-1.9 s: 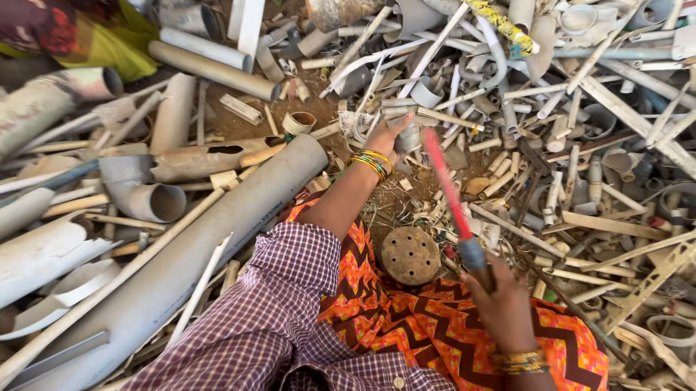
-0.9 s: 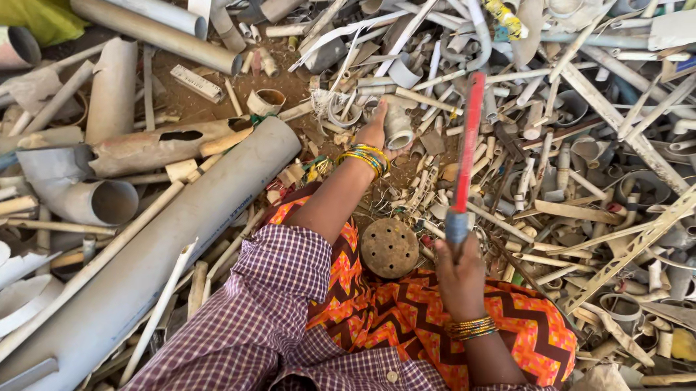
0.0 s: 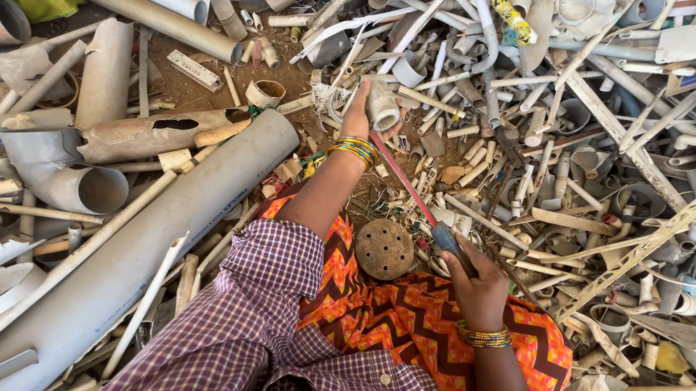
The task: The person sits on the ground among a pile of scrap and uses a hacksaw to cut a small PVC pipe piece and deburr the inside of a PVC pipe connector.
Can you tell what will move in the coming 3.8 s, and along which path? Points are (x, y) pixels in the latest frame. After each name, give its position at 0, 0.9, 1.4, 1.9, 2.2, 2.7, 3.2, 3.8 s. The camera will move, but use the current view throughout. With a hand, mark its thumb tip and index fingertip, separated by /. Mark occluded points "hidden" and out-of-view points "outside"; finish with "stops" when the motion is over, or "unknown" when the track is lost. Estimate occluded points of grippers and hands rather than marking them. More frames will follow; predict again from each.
red hacksaw blade with blue-wrapped handle: (424, 211) (428, 203) (427, 198) (415, 205) (414, 204) (413, 207) (435, 199) (415, 207)
small grey PVC pipe connector: (382, 106) (406, 118) (400, 113) (395, 117) (400, 120) (402, 125) (399, 119) (402, 132)
left hand: (365, 78)/(390, 90) (406, 103)/(408, 102) (391, 96)/(401, 101) (393, 96)/(393, 99) (393, 95)/(400, 98) (401, 105)/(405, 114) (393, 98)/(392, 108) (406, 110)/(411, 113)
right hand: (447, 255)/(463, 235) (447, 248)/(433, 241) (449, 246)/(438, 234) (424, 260)/(431, 227) (421, 260)/(431, 223) (422, 257)/(434, 227) (442, 244)/(458, 220) (437, 250)/(426, 255)

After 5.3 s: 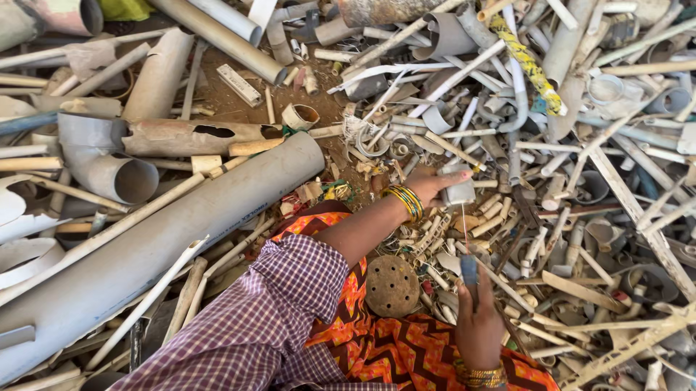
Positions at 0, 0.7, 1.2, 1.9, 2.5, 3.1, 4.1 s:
red hacksaw blade with blue-wrapped handle: (465, 239) (466, 227) (449, 228) (438, 213) (452, 222) (469, 247) (466, 209)
small grey PVC pipe connector: (458, 186) (463, 198) (447, 193) (433, 184) (437, 171) (467, 187) (467, 185)
left hand: (463, 174)/(457, 180) (472, 191)/(466, 185) (465, 180)/(437, 175) (450, 176)/(429, 172) (451, 157)/(425, 165) (477, 177)/(469, 181) (472, 177)/(470, 178)
right hand: (458, 284)/(479, 265) (457, 254)/(475, 234) (446, 250)/(467, 228) (438, 238)/(446, 222) (456, 256)/(469, 233) (474, 300)/(462, 296) (477, 249)/(462, 251)

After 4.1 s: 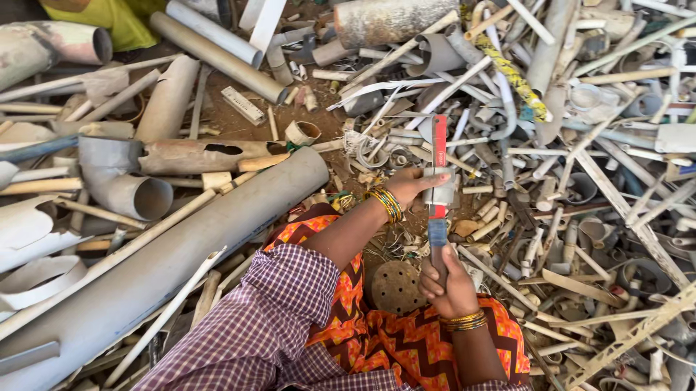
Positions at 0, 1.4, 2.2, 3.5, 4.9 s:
red hacksaw blade with blue-wrapped handle: (437, 209) (440, 244) (452, 235) (441, 232) (433, 229)
small grey PVC pipe connector: (439, 186) (429, 183) (431, 184) (416, 171) (423, 179)
left hand: (443, 178)/(443, 180) (435, 177)/(429, 184) (440, 166)/(423, 175) (426, 160)/(415, 175) (431, 170)/(421, 178)
right hand: (449, 246)/(436, 249) (446, 268)/(434, 258) (459, 274)/(471, 257) (449, 274)/(456, 275) (443, 275)/(442, 267)

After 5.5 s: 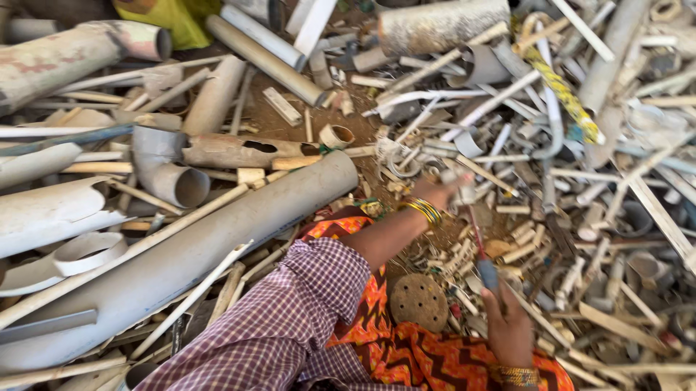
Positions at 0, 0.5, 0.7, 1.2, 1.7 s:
right hand: (486, 294)/(493, 283) (483, 293)/(490, 275) (480, 297)/(478, 285) (481, 293)/(486, 281) (483, 299)/(488, 280)

